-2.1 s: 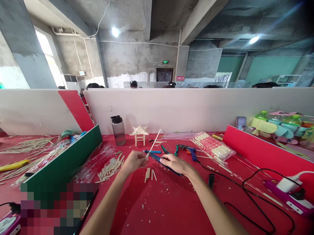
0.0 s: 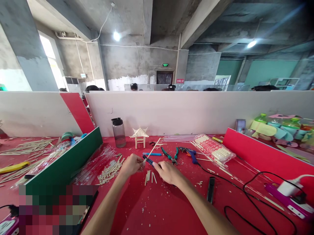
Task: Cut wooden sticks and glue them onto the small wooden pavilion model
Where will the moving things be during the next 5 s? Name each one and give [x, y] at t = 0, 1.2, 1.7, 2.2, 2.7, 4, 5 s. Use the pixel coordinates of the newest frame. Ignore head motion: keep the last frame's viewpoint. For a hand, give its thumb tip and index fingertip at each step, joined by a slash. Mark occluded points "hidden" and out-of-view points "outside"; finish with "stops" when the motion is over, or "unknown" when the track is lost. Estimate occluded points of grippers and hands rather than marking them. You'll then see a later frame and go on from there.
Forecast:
blue-handled cutter: [152, 163] [151, 169] [150, 162] [161, 166] [173, 180] stops
long wooden stick: [153, 149] [153, 154] [144, 149] stops
short wooden stick: [143, 163] [144, 166] [140, 162] [140, 159] [148, 159] [154, 162] [158, 163]
left hand: [147, 164]/[144, 168] [146, 167]/[145, 171] [145, 164]/[141, 168] [144, 160]/[141, 162] [153, 161]/[150, 163] [155, 169]/[158, 156] [146, 184]/[152, 169]
right hand: [153, 162]/[158, 174] [153, 164]/[158, 181] [156, 164]/[161, 174] [165, 169]/[170, 164] [153, 162]/[154, 159] [153, 160]/[153, 161] [155, 161]/[157, 158]

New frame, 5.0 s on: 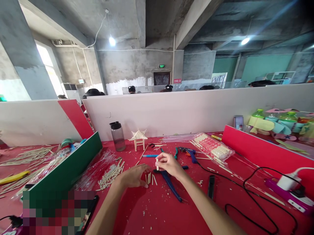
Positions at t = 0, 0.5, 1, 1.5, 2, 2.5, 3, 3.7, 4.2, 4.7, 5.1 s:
long wooden stick: [143, 154] [143, 154] [143, 154] [145, 155] [145, 155] [144, 155] [145, 147] [162, 148] [161, 148] stops
short wooden stick: [158, 164] [156, 168] [153, 174] [153, 177] [153, 178] [152, 172] [154, 165] [156, 160] stops
short wooden stick: [146, 178] [147, 176] [144, 171] [142, 167] [142, 167] [142, 167] [142, 167] hidden hidden hidden hidden
left hand: [147, 187]/[152, 171] [148, 185]/[153, 172] [143, 165]/[143, 159] [139, 163]/[140, 163] [140, 163]/[142, 162] [139, 163]/[140, 163] [140, 155]/[141, 151] [156, 160]/[156, 161] [156, 161]/[157, 163] stops
right hand: [155, 162]/[157, 160] [153, 167]/[155, 164] [154, 175]/[152, 173] [153, 177]/[152, 174] [152, 179]/[151, 176] [151, 174]/[150, 171] [154, 162]/[155, 161] [157, 157]/[159, 155] stops

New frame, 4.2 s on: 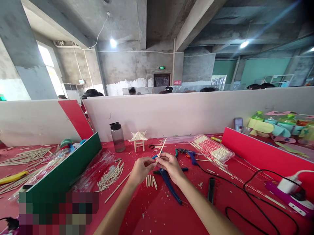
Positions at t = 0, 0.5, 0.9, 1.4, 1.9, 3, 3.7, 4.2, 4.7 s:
left hand: [156, 163]/[157, 165] [157, 163]/[154, 166] [157, 164]/[155, 166] [151, 158]/[151, 165] [156, 165]/[159, 161] [155, 163]/[156, 159] [159, 166]/[154, 161] stops

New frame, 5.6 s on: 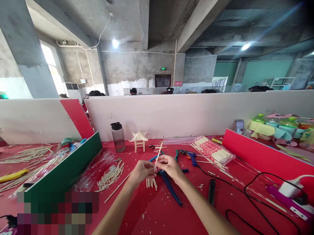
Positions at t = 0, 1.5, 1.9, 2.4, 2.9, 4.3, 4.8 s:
blue-handled cutter: [165, 176] [163, 164] [161, 165] [160, 167] [159, 167] [154, 166] [153, 166]
long wooden stick: [159, 153] [146, 151] [152, 152] [152, 154] stops
short wooden stick: [156, 166] [142, 167] [147, 165] [147, 167] stops
left hand: [160, 168]/[157, 170] [148, 162]/[145, 163] [150, 167]/[148, 168] [151, 169]/[148, 169] [150, 170]/[147, 169] stops
right hand: [154, 164]/[156, 161] [164, 166]/[165, 168] [162, 164]/[162, 170] [162, 167]/[160, 172] [161, 166]/[159, 171] [158, 167]/[161, 174] [158, 168]/[161, 173]

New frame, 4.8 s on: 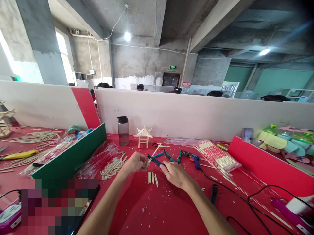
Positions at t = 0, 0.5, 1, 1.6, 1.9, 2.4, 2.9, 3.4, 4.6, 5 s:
blue-handled cutter: [158, 163] [154, 164] [150, 167] [168, 169] [170, 172] [175, 167] stops
long wooden stick: [155, 152] [155, 155] [154, 152] [152, 149] [152, 149] [152, 149] [151, 158] hidden hidden hidden
short wooden stick: [148, 163] [147, 165] [144, 162] [142, 158] [142, 157] [143, 156] [143, 153] [150, 157] [158, 159] [161, 158]
right hand: [161, 165]/[163, 171] [158, 165]/[162, 174] [157, 168]/[162, 178] [169, 172]/[175, 166] [166, 175]/[173, 168] [153, 147]/[153, 147] [155, 155]/[154, 157] [150, 154]/[150, 156] [158, 157]/[157, 160] [161, 156]/[160, 154]

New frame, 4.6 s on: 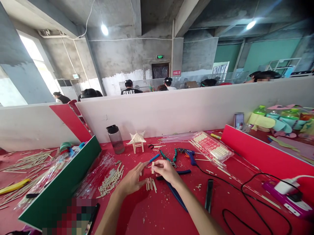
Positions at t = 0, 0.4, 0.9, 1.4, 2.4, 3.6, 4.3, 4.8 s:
long wooden stick: hidden hidden hidden hidden hidden [148, 155] [154, 159] [154, 161]
short wooden stick: [153, 168] [155, 165] [157, 164] [157, 164] [142, 182] [148, 170] [151, 166] [151, 168]
left hand: [148, 180]/[149, 163] [148, 191]/[151, 173] [146, 187]/[149, 171] [144, 172]/[150, 170] unknown
right hand: [151, 166]/[152, 168] [154, 164]/[155, 160] [155, 162]/[157, 159] [155, 163]/[156, 160] [143, 185]/[141, 180] [148, 165]/[149, 164] [152, 162]/[155, 159] [152, 163]/[154, 161]

